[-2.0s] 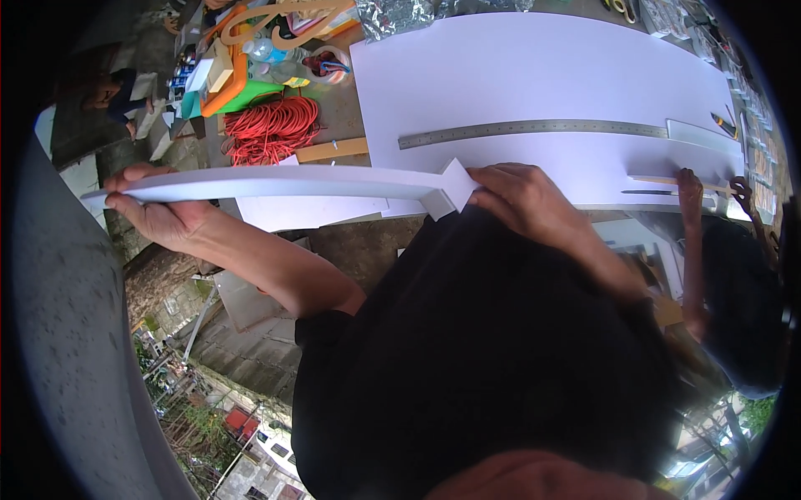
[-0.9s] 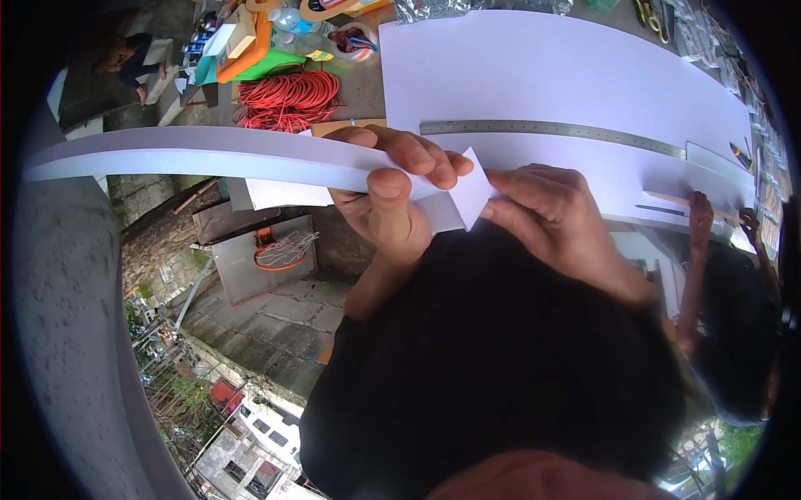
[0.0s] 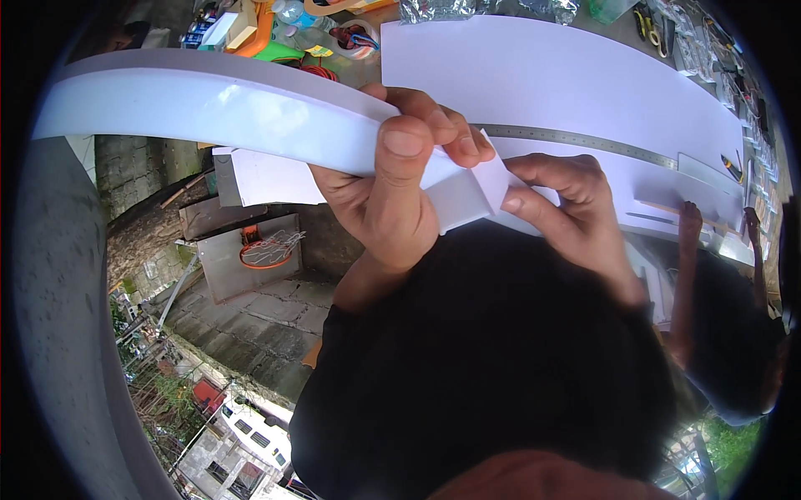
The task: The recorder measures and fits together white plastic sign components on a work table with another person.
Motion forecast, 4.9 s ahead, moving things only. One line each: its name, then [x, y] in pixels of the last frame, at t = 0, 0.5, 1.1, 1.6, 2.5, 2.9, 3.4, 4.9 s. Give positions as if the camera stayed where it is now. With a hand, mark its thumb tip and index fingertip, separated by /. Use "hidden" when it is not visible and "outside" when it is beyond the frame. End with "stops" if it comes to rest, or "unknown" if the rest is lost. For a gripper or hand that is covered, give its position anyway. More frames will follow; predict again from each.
long white plastic sign piece with a diamond: [313, 127] [268, 105] [233, 115] [201, 139] [339, 79] [379, 73] [396, 77] [566, 129]
left hand: [395, 130]/[349, 83] [296, 88]/[301, 66] [264, 110]/[285, 73] [161, 183]/[154, 103] [281, 105]/[331, 12] [455, 78]/[388, 31] [485, 113]/[417, 15] [607, 182]/[606, 151]
right hand: [498, 200]/[492, 176] [514, 180]/[516, 165] [513, 192]/[500, 161] [523, 200]/[506, 166] [530, 223]/[489, 195] [527, 213]/[514, 177] [545, 230]/[534, 184] [624, 201]/[589, 220]

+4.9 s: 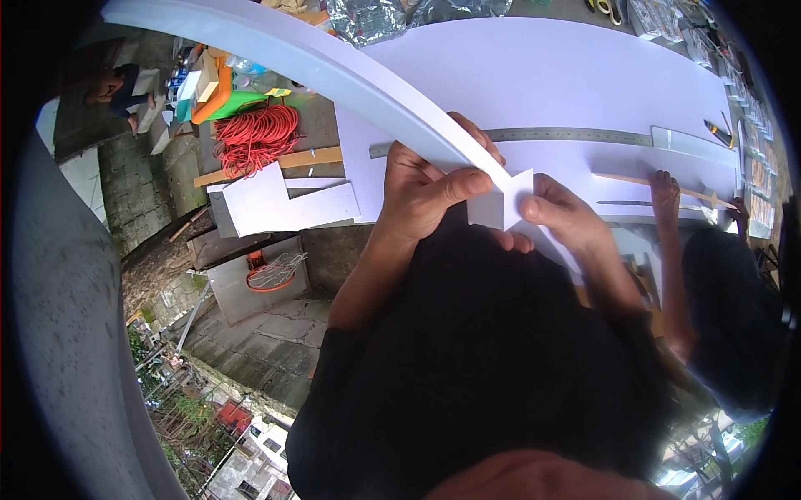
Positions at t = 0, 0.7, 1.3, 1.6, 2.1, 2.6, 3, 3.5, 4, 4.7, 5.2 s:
long white plastic sign piece with a diamond: [438, 140] [476, 121] [515, 114] [522, 95] [547, 101] [547, 76] [569, 58] [571, 87] [530, 126] [394, 188] [402, 157]
left hand: [486, 185]/[479, 152] [528, 147]/[528, 127] [563, 133]/[569, 120] [549, 114]/[572, 109] [541, 109]/[594, 93] [592, 116]/[595, 76] [584, 111]/[553, 69] [550, 137]/[523, 82] [506, 173]/[492, 116] outside outside
right hand: [521, 199]/[503, 223] [568, 189]/[507, 205] [583, 163]/[525, 203] [567, 151]/[523, 195] [580, 170]/[540, 197] [553, 104]/[510, 112] [617, 94]/[582, 56] [569, 114]/[553, 62] [513, 158]/[513, 108] [435, 203]/[414, 153] [422, 179]/[404, 135]

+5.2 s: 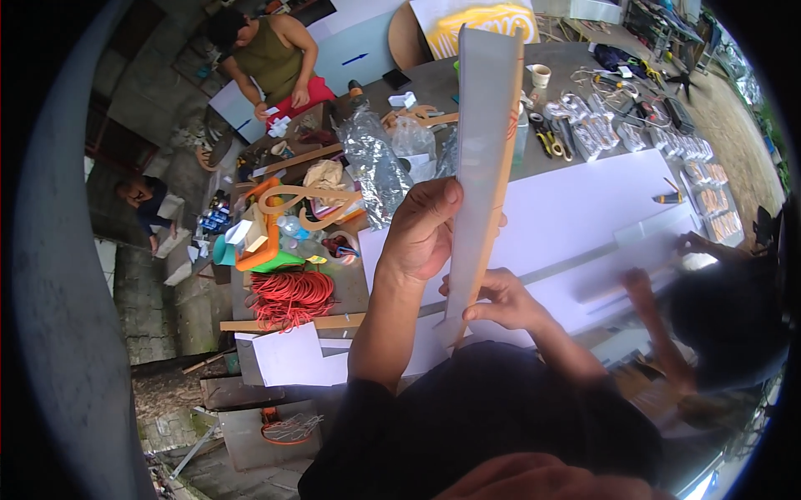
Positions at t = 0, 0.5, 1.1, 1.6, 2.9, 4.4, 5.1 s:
long white plastic sign piece with a diamond: [461, 300] [479, 290] [494, 292] [497, 291] [497, 291] [486, 290] [486, 289]
left hand: [446, 187]/[483, 191] [436, 170]/[462, 130] [462, 210]/[412, 143] [490, 239]/[433, 154] [522, 222]/[459, 160] [528, 346]/[463, 211] [427, 211]/[388, 158]
right hand: [464, 319]/[448, 292] [470, 308]/[457, 274] [475, 313]/[468, 269] [480, 316]/[475, 270] [480, 313]/[466, 276] [481, 319]/[474, 280] [473, 313]/[464, 277]

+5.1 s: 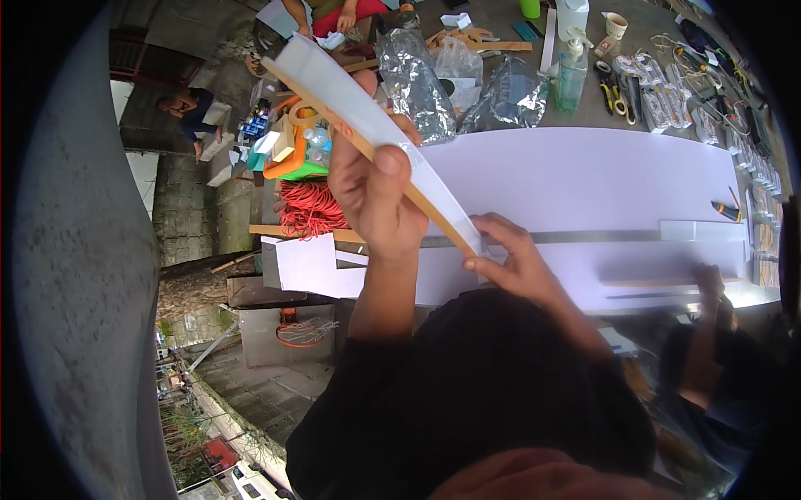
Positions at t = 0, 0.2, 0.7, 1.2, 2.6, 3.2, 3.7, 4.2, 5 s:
long white plastic sign piece with a diamond: [473, 247] [484, 243] [470, 231] [445, 240] [399, 229] [399, 231] [306, 246] [387, 277] [696, 171]
left hand: [386, 153]/[369, 86] [369, 101]/[360, 61] [366, 66]/[373, 54] [327, 117]/[363, 88] [374, 208]/[417, 184] [340, 198]/[382, 170] [353, 203]/[394, 182] [404, 160]/[441, 147] [557, 228]/[545, 198]
right hand: [466, 265]/[467, 223] [474, 248]/[472, 211] [466, 209]/[464, 190] [450, 224]/[466, 202] [426, 246]/[442, 207] [446, 280]/[479, 241] [446, 278]/[469, 253] [462, 270]/[491, 249] [637, 174]/[622, 179]

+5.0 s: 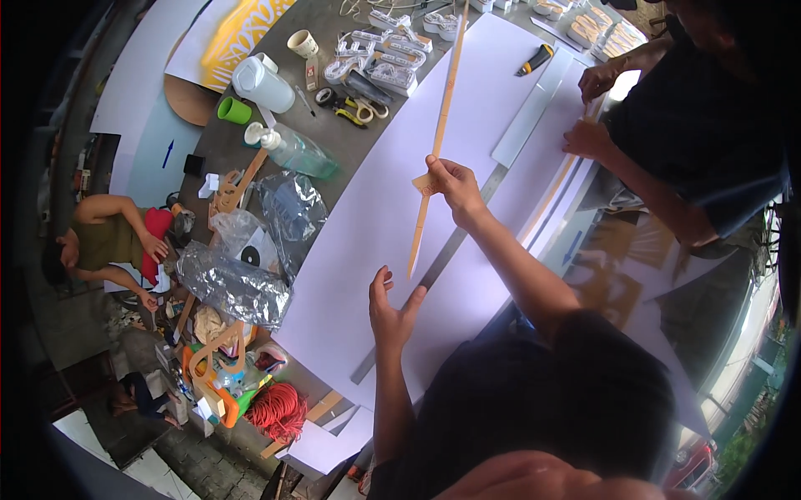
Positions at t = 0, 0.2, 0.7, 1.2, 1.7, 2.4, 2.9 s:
long white plastic sign piece with a diamond: [437, 147] [450, 89] [456, 47] [442, 45] [453, 52] [487, 80] [539, 248]
left hand: [413, 287]/[384, 269] [418, 250]/[398, 237] [414, 211]/[399, 203] [412, 206]/[401, 196] [388, 190]/[377, 187] [384, 198]/[362, 184] [420, 275]/[397, 263]
right hand: [423, 161]/[419, 176] [432, 139]/[426, 158] [439, 122]/[434, 142] [433, 118]/[429, 137] [414, 109]/[418, 134] [415, 250]/[417, 238] outside

